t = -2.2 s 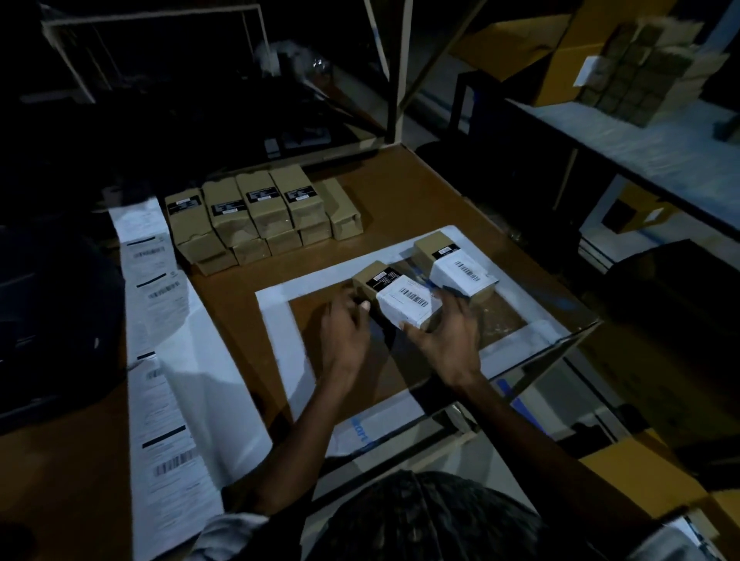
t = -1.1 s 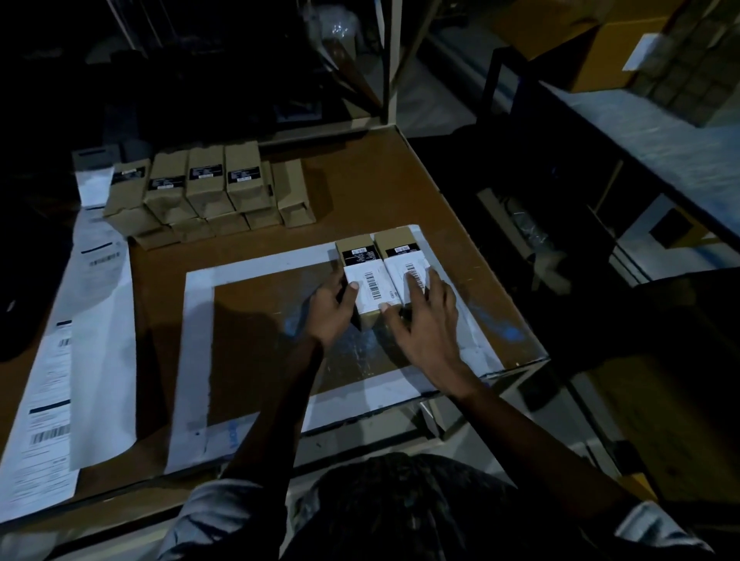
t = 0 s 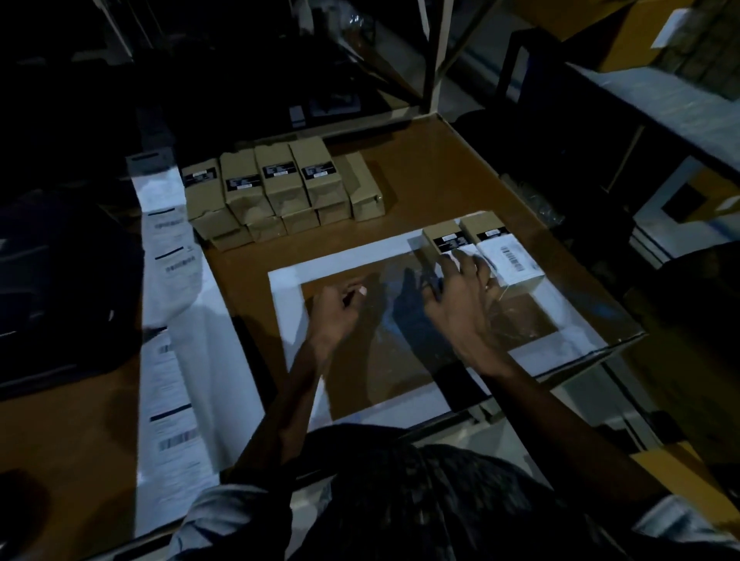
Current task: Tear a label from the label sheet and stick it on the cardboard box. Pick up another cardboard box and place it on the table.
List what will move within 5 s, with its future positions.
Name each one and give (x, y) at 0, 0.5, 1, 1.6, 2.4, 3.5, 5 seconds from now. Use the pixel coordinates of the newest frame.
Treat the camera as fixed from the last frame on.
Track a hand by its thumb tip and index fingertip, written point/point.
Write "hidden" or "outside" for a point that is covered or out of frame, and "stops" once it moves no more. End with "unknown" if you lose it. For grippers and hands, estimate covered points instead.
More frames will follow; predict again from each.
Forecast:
small cardboard box with black sticker: (361, 185) (361, 185) (357, 177) (378, 225) (358, 308) (359, 315) (359, 315)
white label backing sheet: (214, 364) (214, 364) (214, 364) (214, 364) (214, 364) (214, 364) (232, 374)
left hand: (362, 291)/(364, 280) (323, 286)/(313, 269) (322, 282)/(295, 255) (320, 282)/(306, 263) (315, 298)/(314, 288) (383, 351)/(368, 328) (193, 384)/(181, 358)
right hand: (426, 289)/(439, 257) (369, 238)/(386, 215) (354, 212)/(374, 186) (383, 238)/(406, 234) (414, 288)/(382, 326) (408, 309)/(375, 272) (203, 349)/(215, 328)

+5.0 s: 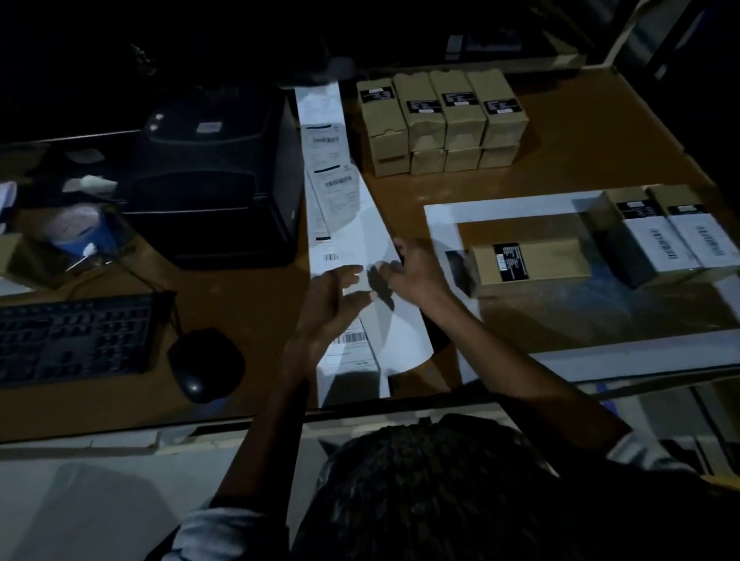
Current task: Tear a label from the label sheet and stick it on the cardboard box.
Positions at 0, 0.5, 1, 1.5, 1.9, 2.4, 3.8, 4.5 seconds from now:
white barcode shipping label: (338, 194) (342, 189) (379, 187) (389, 191) (398, 213) (403, 205) (413, 175) (332, 133)
white label backing sheet: (387, 295) (388, 291) (396, 296) (416, 296) (417, 300) (420, 301) (415, 276) (419, 263)
left hand: (372, 293)/(357, 268) (356, 252)/(345, 238) (383, 205)/(369, 191) (392, 205)/(387, 202) (391, 213)/(394, 211) (402, 208)/(396, 209) (368, 158)/(367, 168) (255, 61)/(256, 86)
right hand: (377, 264)/(383, 248) (372, 225)/(363, 221) (387, 234)/(372, 203) (400, 238)/(385, 211) (401, 245)/(389, 221) (407, 248)/(394, 222) (413, 223)/(424, 243) (438, 249)/(448, 249)

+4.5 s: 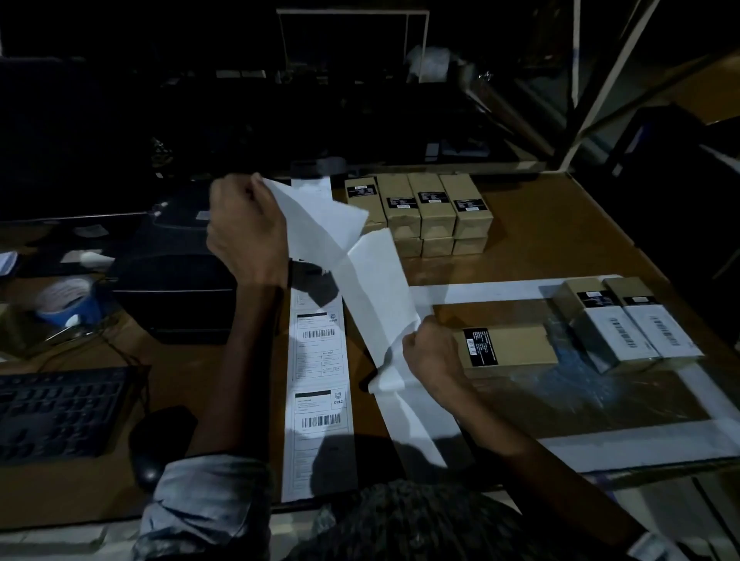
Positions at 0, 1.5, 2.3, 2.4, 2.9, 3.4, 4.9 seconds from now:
white barcode shipping label: (318, 222) (453, 275) (552, 376) (570, 368) (525, 351) (524, 352) (517, 354)
white label backing sheet: (395, 341) (411, 343) stops
left hand: (248, 175)/(248, 190) (421, 324)/(428, 319) (551, 324)/(546, 330) (567, 317)/(568, 323) (529, 303)/(522, 302) (522, 311)/(513, 314) (516, 314)/(503, 314)
right hand: (411, 330)/(422, 330) (447, 314)/(443, 311) (558, 395)/(553, 390) (571, 387)/(567, 390) (536, 372)/(526, 381) (538, 373)/(538, 380) (533, 371)/(529, 381)

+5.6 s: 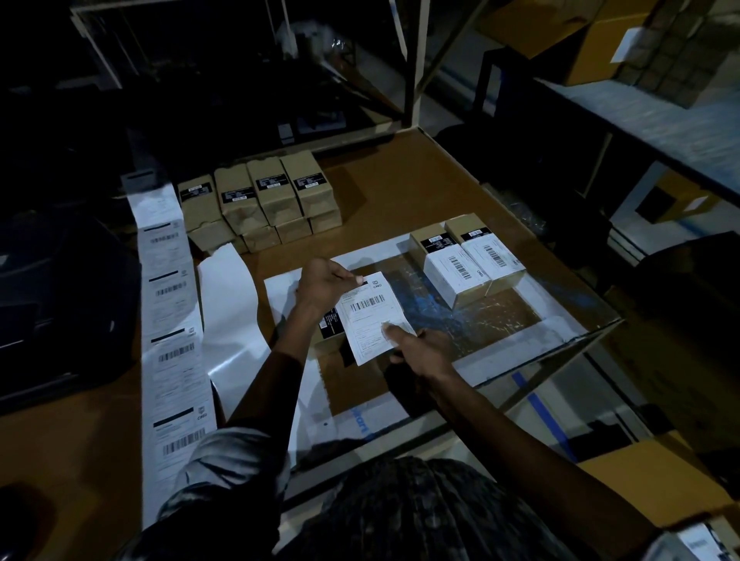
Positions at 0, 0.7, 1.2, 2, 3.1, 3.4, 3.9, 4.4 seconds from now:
small cardboard box with black sticker: (330, 324) (333, 323) (337, 314) (336, 316) (336, 311) (346, 310) (349, 306) (345, 312)
white barcode shipping label: (373, 316) (371, 317) (362, 307) (362, 313) (361, 309) (368, 316) (371, 321) (374, 322)
left hand: (363, 281)/(356, 283) (347, 293)/(319, 283) (334, 295)/(318, 287) (314, 296)/(311, 290) (318, 298)/(316, 290) (330, 302)/(324, 281) (345, 290)/(346, 286) (343, 291)/(342, 289)
right hand: (384, 327)/(387, 335) (386, 323)/(397, 346) (351, 324)/(361, 294) (368, 305)/(377, 275) (356, 317)/(361, 285) (387, 289)/(400, 262) (377, 292)/(364, 284) (360, 293)/(354, 287)

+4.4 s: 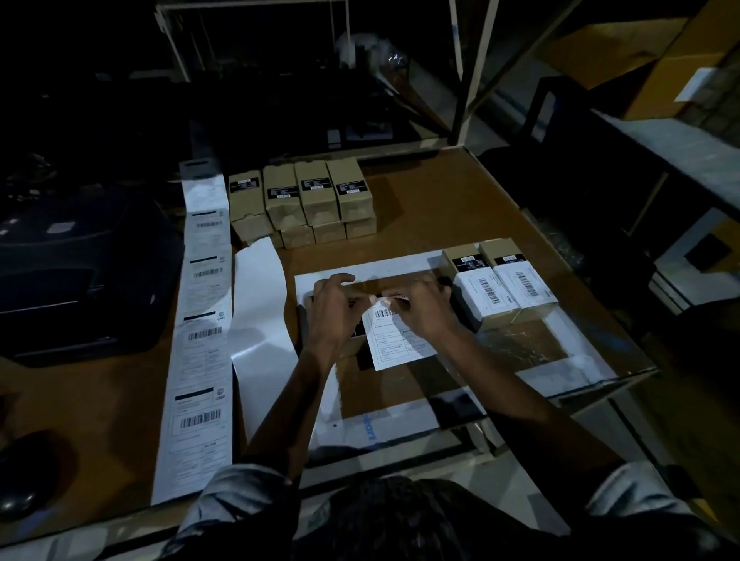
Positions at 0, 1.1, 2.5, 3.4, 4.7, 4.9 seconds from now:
small cardboard box with black sticker: (368, 318) (364, 322) (363, 325) (369, 330) (381, 305) (380, 310)
white barcode shipping label: (395, 332) (397, 330) (398, 334) (396, 336) (387, 278) (386, 288)
left hand: (370, 298)/(369, 295) (364, 297)/(363, 305) (361, 299)/(361, 299) (358, 352)/(355, 311) (385, 325)/(383, 259) (382, 325)/(386, 278)
right hand: (386, 302)/(381, 295) (385, 295)/(389, 294) (397, 293)/(404, 293) (422, 350)/(423, 319) (406, 324)/(402, 266) (402, 325)/(390, 284)

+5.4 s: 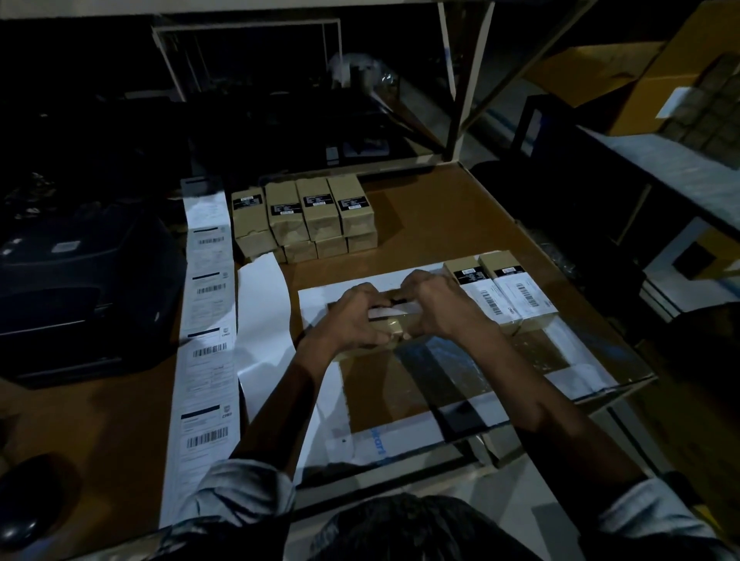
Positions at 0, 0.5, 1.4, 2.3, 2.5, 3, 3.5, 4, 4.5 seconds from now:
left hand: (392, 336)/(392, 305) (397, 334)/(396, 310) (385, 326)/(375, 321) (358, 320)/(357, 302) (357, 322)/(357, 303) (362, 314)/(360, 294) (397, 328)/(383, 301) (389, 336)/(384, 300) (382, 339)/(383, 298)
right hand: (408, 337)/(389, 295) (402, 339)/(394, 314) (410, 342)/(408, 322) (376, 336)/(381, 305) (406, 327)/(421, 296) (433, 329)/(459, 306) (407, 329)/(414, 321) (423, 332)/(421, 327) (417, 329)/(421, 324)

